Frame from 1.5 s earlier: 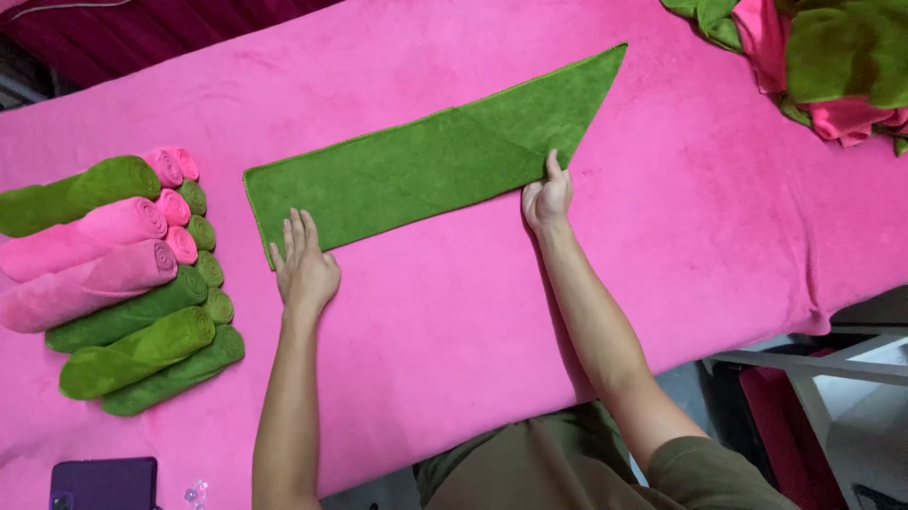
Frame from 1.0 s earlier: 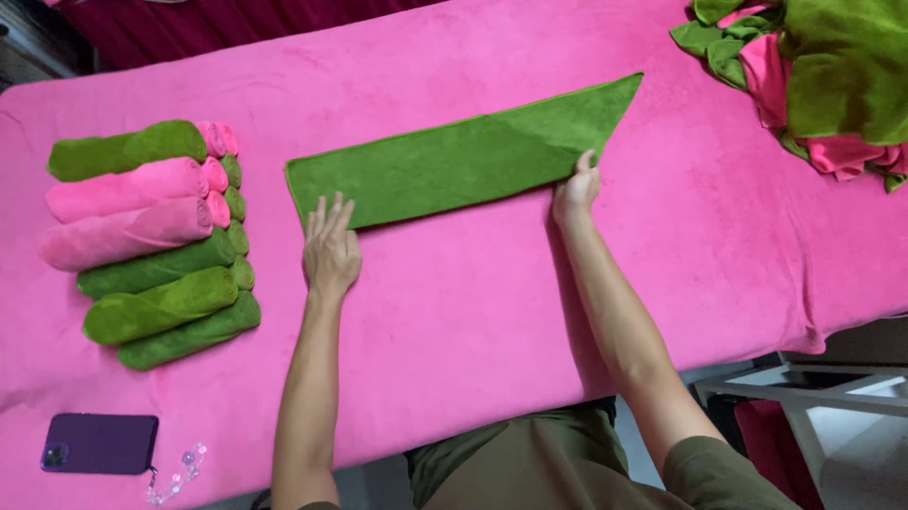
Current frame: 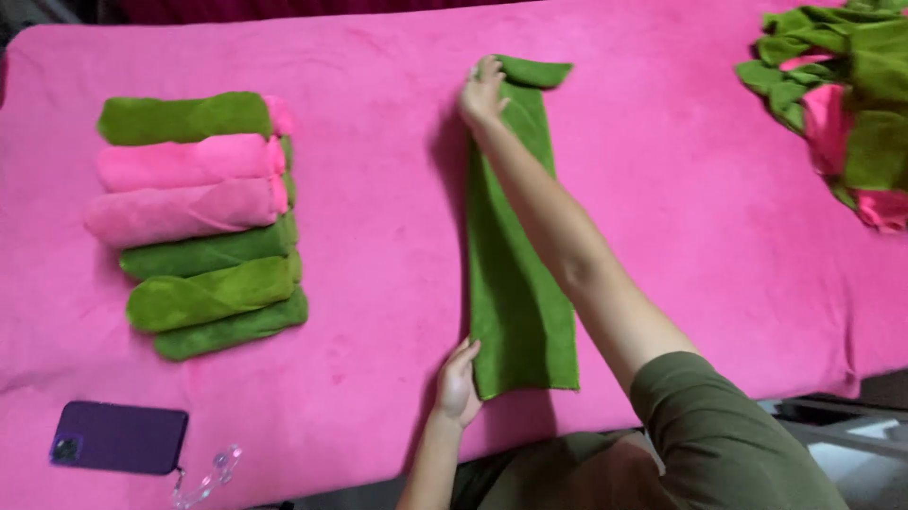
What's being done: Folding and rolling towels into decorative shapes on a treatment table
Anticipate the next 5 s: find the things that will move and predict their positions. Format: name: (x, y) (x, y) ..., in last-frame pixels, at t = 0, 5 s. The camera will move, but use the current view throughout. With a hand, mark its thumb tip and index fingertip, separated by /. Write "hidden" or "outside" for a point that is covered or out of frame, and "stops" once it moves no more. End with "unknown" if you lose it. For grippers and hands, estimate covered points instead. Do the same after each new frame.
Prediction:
right hand: (475, 65)/(491, 52) (504, 57)/(510, 41)

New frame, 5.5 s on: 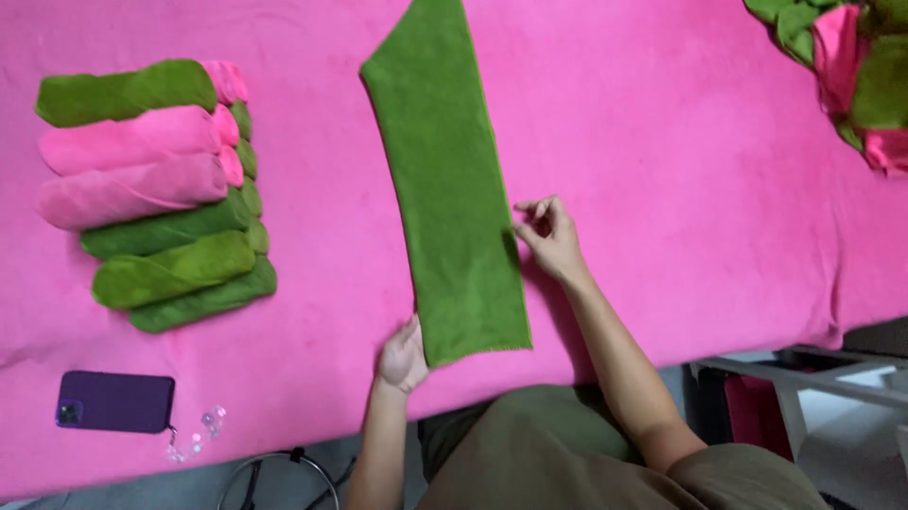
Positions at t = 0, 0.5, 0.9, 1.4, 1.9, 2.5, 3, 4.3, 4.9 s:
green towel: (450, 184) (456, 197) (466, 217) (453, 166) (451, 162) (451, 172) (450, 173) (449, 165) (449, 165)
left hand: (416, 315)/(439, 298) (440, 340)/(411, 301) (460, 381)/(411, 347) (417, 206)/(355, 199) (429, 278)/(381, 261) (429, 280)/(393, 261) (427, 285)/(395, 267) (466, 233)/(423, 201) (481, 229)/(450, 199)
right hand: (513, 226)/(535, 215) (518, 334)/(538, 328) (541, 360)/(565, 349) (532, 181)/(534, 178) (524, 248)/(540, 231) (527, 256)/(538, 235) (438, 260)/(430, 231) (486, 244)/(495, 197) (494, 237)/(495, 197)

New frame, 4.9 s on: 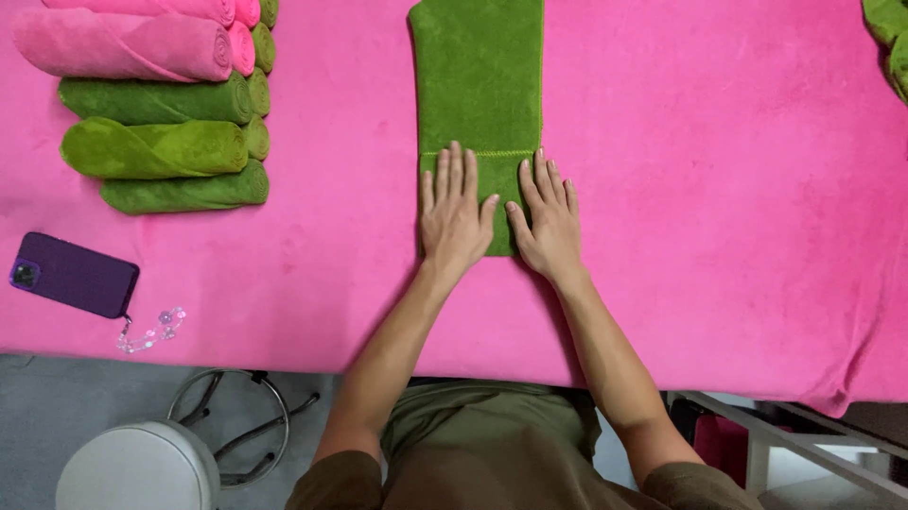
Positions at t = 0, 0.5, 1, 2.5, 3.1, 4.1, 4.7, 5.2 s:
green towel: (480, 111) (480, 111) (480, 111) (487, 113) (488, 114) (482, 138) (484, 125) (482, 121)
left hand: (496, 195)/(472, 153) (498, 199)/(464, 153) (399, 178)/(377, 139) (451, 259)/(456, 245) (445, 242)/(440, 217) (442, 246)/(444, 229) (442, 218)/(433, 204) (463, 227)/(472, 215)
right hand: (508, 207)/(521, 164) (513, 209)/(525, 164) (510, 206)/(523, 165) (504, 267)/(505, 256) (509, 241)/(508, 222) (522, 252)/(527, 234) (530, 217)/(534, 207) (521, 221)/(508, 224)

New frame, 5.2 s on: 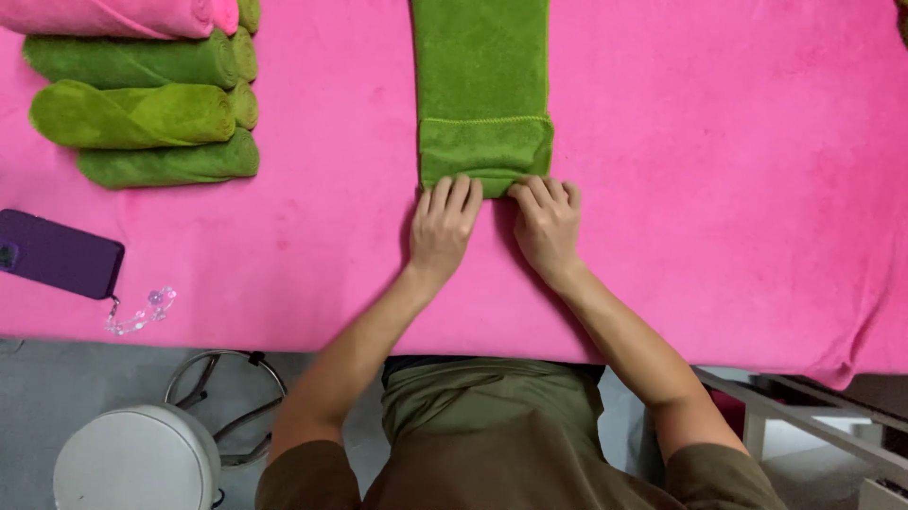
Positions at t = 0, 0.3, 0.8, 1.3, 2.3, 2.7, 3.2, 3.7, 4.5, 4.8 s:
left hand: (464, 200)/(474, 188) (459, 209)/(476, 182) (468, 199)/(472, 185) (464, 205)/(458, 199) (489, 211)/(499, 172) (485, 214)/(499, 180) (482, 206)/(498, 172) (489, 198)/(500, 162) (506, 168)/(496, 134) (492, 193)/(502, 170)
right hand: (524, 193)/(511, 196) (518, 202)/(511, 190) (517, 192)/(515, 188) (518, 199)/(513, 200) (505, 147)/(497, 141) (435, 153)/(431, 139) (487, 128)/(488, 108) (519, 141)/(518, 115) (525, 196)/(528, 174) (529, 184)/(530, 166)

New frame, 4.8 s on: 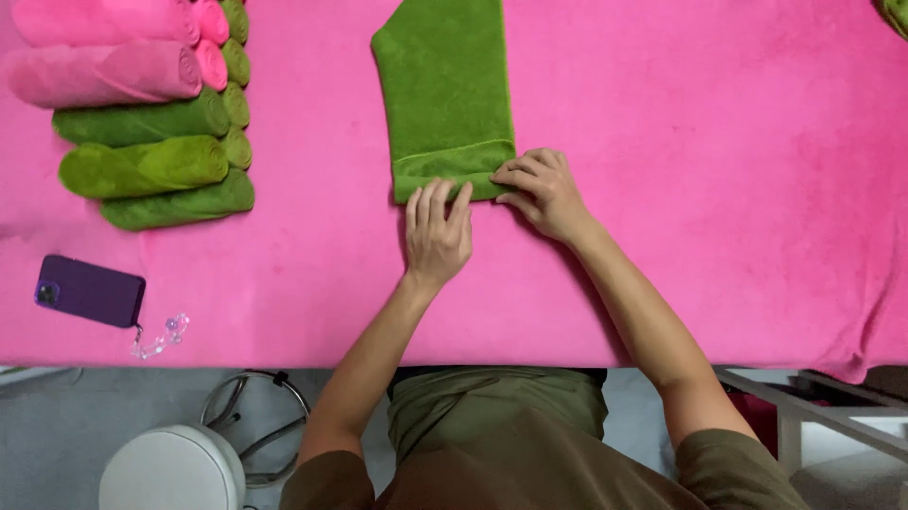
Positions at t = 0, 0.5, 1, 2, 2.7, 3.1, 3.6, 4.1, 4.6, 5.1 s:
green towel: (448, 99) (439, 110) (440, 105) (442, 91) (445, 123) (449, 120) (445, 128) stops
left hand: (462, 208)/(469, 185) (455, 201)/(448, 178) (448, 203)/(459, 181) (458, 187)/(454, 164) (459, 210)/(448, 186) (439, 167)/(426, 143) (422, 213)/(408, 193) (415, 209)/(407, 189) (413, 177)/(408, 161) (395, 173)/(377, 137)
right hand: (496, 196)/(495, 179) (496, 189)/(494, 175) (496, 167)/(500, 172) (490, 176)/(491, 153) (492, 196)/(489, 182) (496, 168)/(498, 164) (489, 206)/(499, 174) (499, 192)/(499, 171) (506, 171)/(507, 163) (408, 197)/(397, 155)

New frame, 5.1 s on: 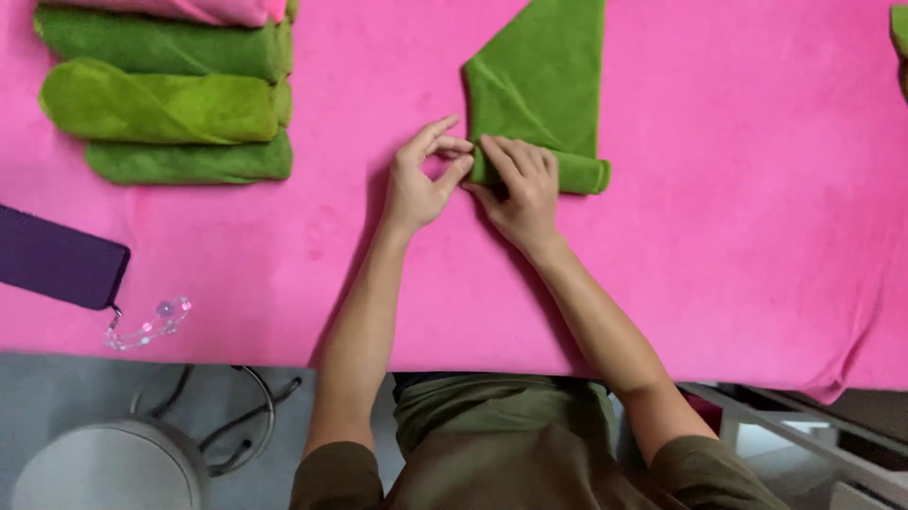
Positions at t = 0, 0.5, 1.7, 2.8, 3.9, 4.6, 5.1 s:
green towel: (539, 120) (526, 123) (545, 103) (545, 137) (552, 114) (531, 159) (543, 158)
left hand: (467, 159)/(459, 116) (444, 142)/(452, 120) (522, 160)/(517, 131) (560, 186)/(549, 151) (572, 153)/(559, 139) (551, 174)/(531, 181) (554, 166)/(574, 130)
right hand: (471, 187)/(479, 141) (473, 188)/(490, 157) (574, 163)/(589, 128) (588, 167)/(578, 143) (552, 175)/(564, 148) (617, 132)/(639, 122) (655, 122)/(664, 130)

